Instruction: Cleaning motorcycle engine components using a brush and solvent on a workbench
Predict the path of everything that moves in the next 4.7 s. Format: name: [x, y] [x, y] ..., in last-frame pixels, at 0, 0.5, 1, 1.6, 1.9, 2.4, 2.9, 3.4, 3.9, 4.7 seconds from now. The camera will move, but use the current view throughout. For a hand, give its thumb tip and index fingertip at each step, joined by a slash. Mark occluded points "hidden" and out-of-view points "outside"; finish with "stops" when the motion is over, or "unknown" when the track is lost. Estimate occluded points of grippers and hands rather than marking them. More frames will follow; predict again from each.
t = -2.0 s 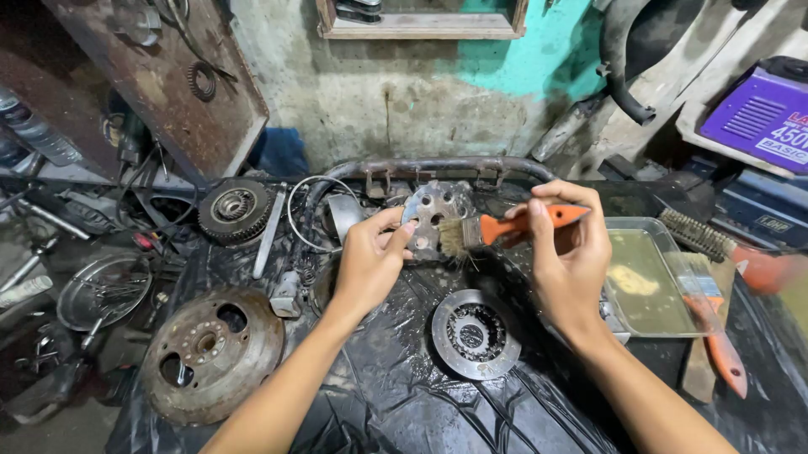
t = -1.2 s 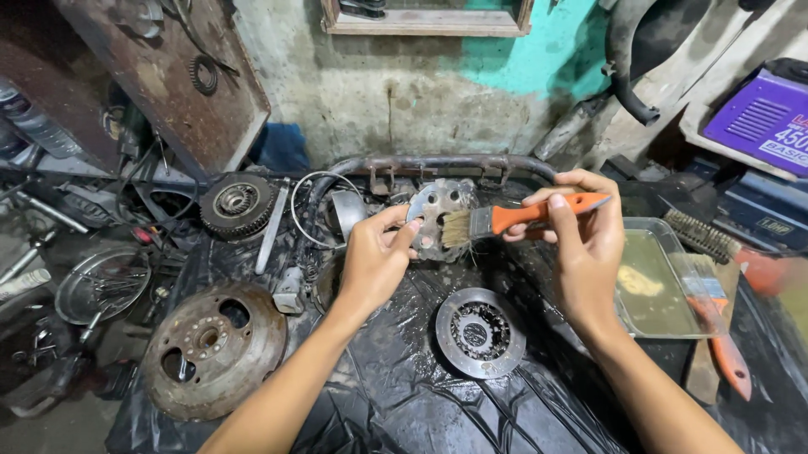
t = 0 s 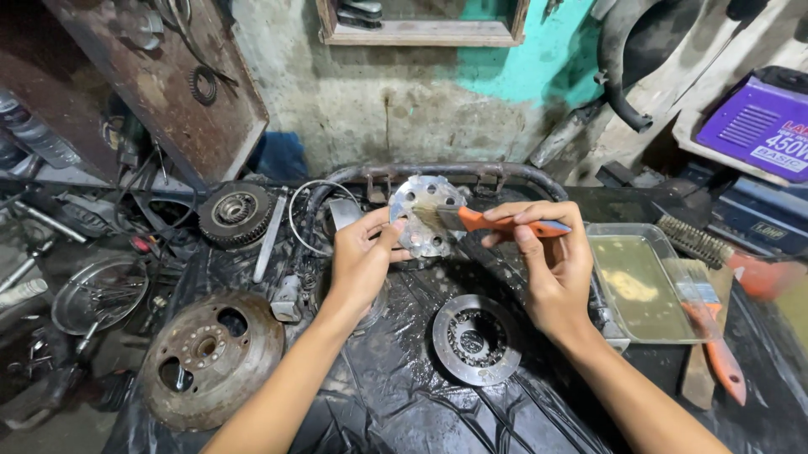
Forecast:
orange-handled paintbrush: [492, 223] [505, 217] [497, 227] [511, 218] [507, 222] [505, 221] [504, 220] [506, 222] [508, 218] [533, 205]
right hand: [523, 224]/[521, 222] [544, 217]/[543, 221] [535, 231]/[536, 234] [557, 219]/[557, 221] [550, 221]/[550, 223] [550, 221]/[550, 225] [548, 221]/[547, 224] [553, 222]/[553, 225] [554, 219]/[552, 225] [574, 208]/[575, 209]

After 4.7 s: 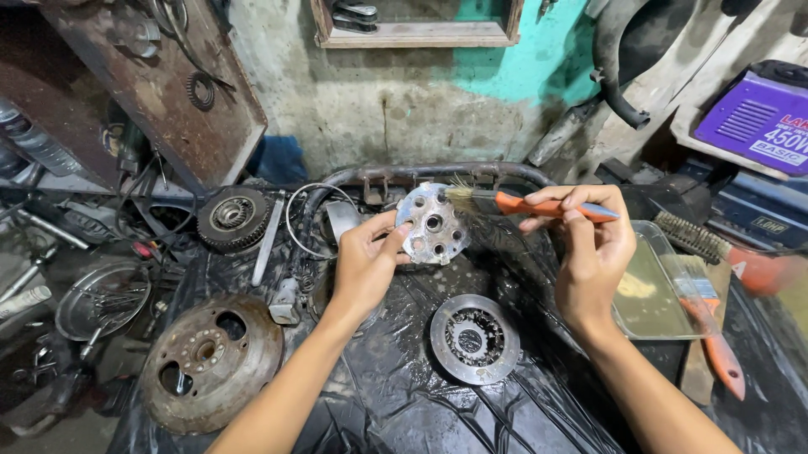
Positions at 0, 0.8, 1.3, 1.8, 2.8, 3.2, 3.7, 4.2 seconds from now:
orange-handled paintbrush: [528, 204] [505, 219] [493, 243] [472, 248] [446, 264] [451, 264] [459, 256] [450, 266]
right hand: [568, 207]/[569, 207] [527, 235]/[529, 248] [518, 237]/[517, 243] [486, 270]/[491, 283] [472, 303]/[470, 309] [472, 299]/[474, 307] [470, 286]/[470, 295] [464, 296]/[464, 307]

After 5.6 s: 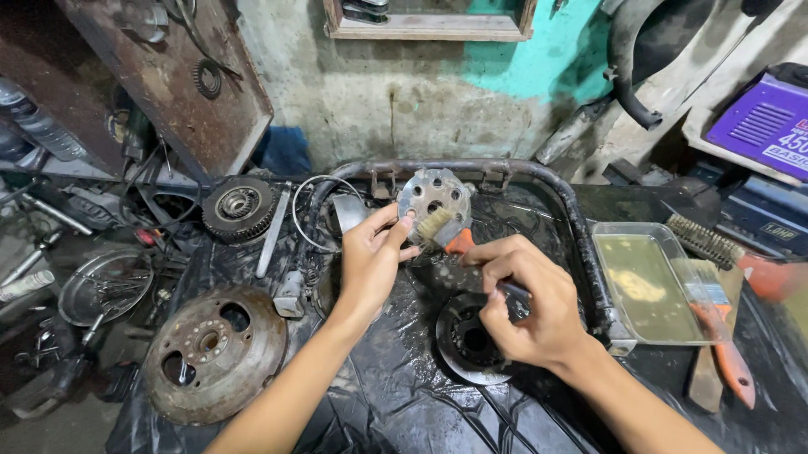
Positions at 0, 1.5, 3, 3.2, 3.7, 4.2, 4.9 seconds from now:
round silver clutch plate with holes: [434, 208] [436, 211] [446, 220] stops
orange-handled paintbrush: [472, 252] [476, 252] [484, 234] [494, 223] [487, 240] [483, 242] [479, 249]
right hand: [485, 283]/[485, 293] [496, 287]/[495, 291] [491, 272]/[490, 280] [509, 260]/[506, 265] [499, 270]/[499, 277] [493, 278]/[489, 287] [491, 283]/[490, 291]

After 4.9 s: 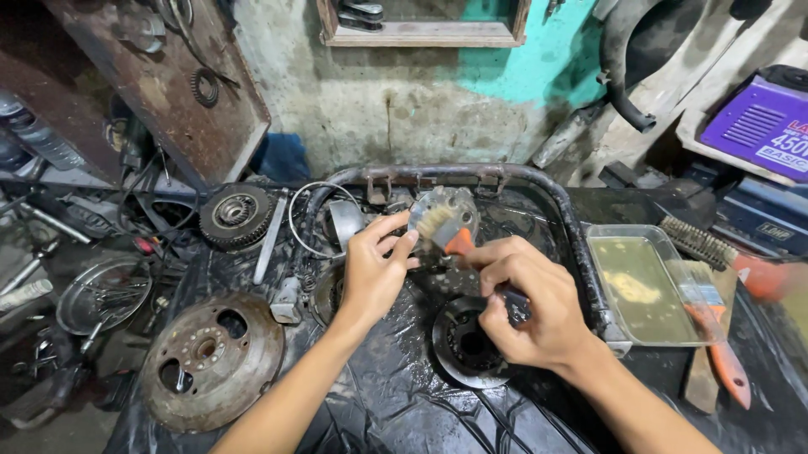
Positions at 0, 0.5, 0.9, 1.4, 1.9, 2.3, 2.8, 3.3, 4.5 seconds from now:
round silver clutch plate with holes: [443, 226] [444, 227] [442, 230] [441, 230] [434, 212] [450, 224] [471, 234] [478, 326] [478, 342]
orange-handled paintbrush: [471, 253] [485, 234] [491, 233] [509, 245] [546, 223] [526, 204] [558, 229] [614, 324] [631, 349]
left hand: [414, 235]/[412, 217] [415, 234]/[416, 215] [415, 234]/[410, 216] [412, 235]/[410, 217] [403, 223]/[399, 205] [415, 229]/[418, 209] [437, 244]/[449, 225] [443, 352]/[451, 349] [454, 393]/[465, 327]
right hand: [483, 286]/[482, 295] [498, 268]/[497, 277] [508, 259]/[508, 269] [521, 259]/[521, 267] [539, 221]/[518, 201] [505, 215]/[497, 187] [518, 238]/[514, 223] [534, 348]/[549, 354] [581, 386]/[551, 340]

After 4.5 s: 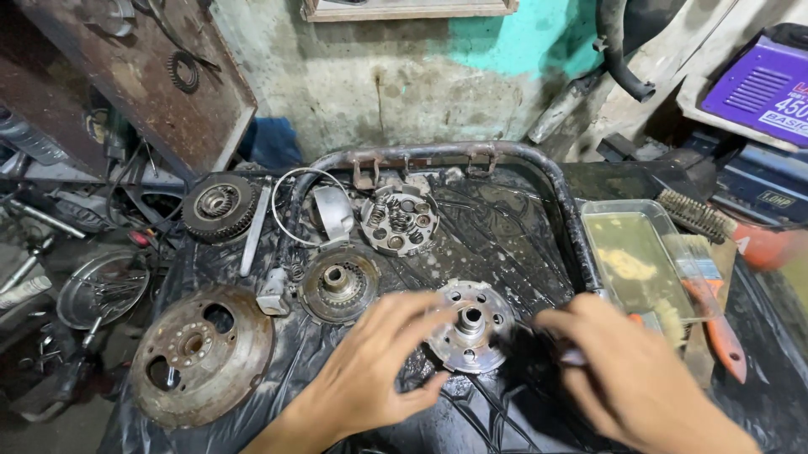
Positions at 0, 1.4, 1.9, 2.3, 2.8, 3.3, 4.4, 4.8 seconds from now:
orange-handled paintbrush: [625, 328] [549, 262] [581, 302] [495, 360] [443, 266] [511, 237] [540, 265] [535, 272]
left hand: [445, 378]/[454, 312] [430, 296]/[426, 305] [433, 298]/[426, 305] [423, 285]/[421, 304] [408, 261]/[407, 307] [413, 268]/[414, 283] [429, 296]/[417, 299] [430, 298]/[419, 301]
right hand: [574, 367]/[544, 322] [581, 239]/[589, 241] [620, 293]/[617, 291] [498, 360]/[497, 343] [444, 252]/[449, 233] [525, 193]/[534, 179] [549, 211]/[547, 194] [539, 219]/[527, 196]

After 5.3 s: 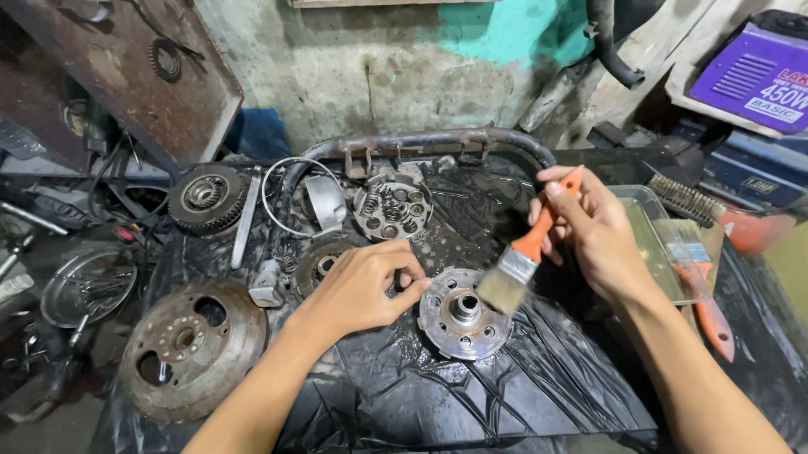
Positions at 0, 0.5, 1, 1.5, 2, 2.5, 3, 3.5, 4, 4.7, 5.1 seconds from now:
orange-handled paintbrush: [532, 242] [513, 239] [526, 247] [521, 238] [496, 231] [495, 234] [510, 237] [510, 237] [488, 243] [488, 235] [484, 241]
left hand: [424, 285]/[413, 288] [422, 285]/[412, 289] [424, 282]/[412, 288] [423, 285]/[413, 290] [415, 291]/[420, 289] [420, 291]/[419, 291] [417, 293]/[416, 292] [419, 292]/[414, 293] [412, 298]/[411, 296] [407, 269]/[386, 286] [398, 254]/[401, 264]
right hand: [552, 188]/[542, 173] [506, 190]/[497, 173] [522, 186]/[513, 173] [533, 177]/[528, 162] [526, 187]/[527, 178] [527, 194]/[535, 188] [534, 198]/[546, 190] [538, 191]/[547, 177] [509, 213]/[523, 201] [512, 218]/[528, 207] [503, 217]/[518, 207]

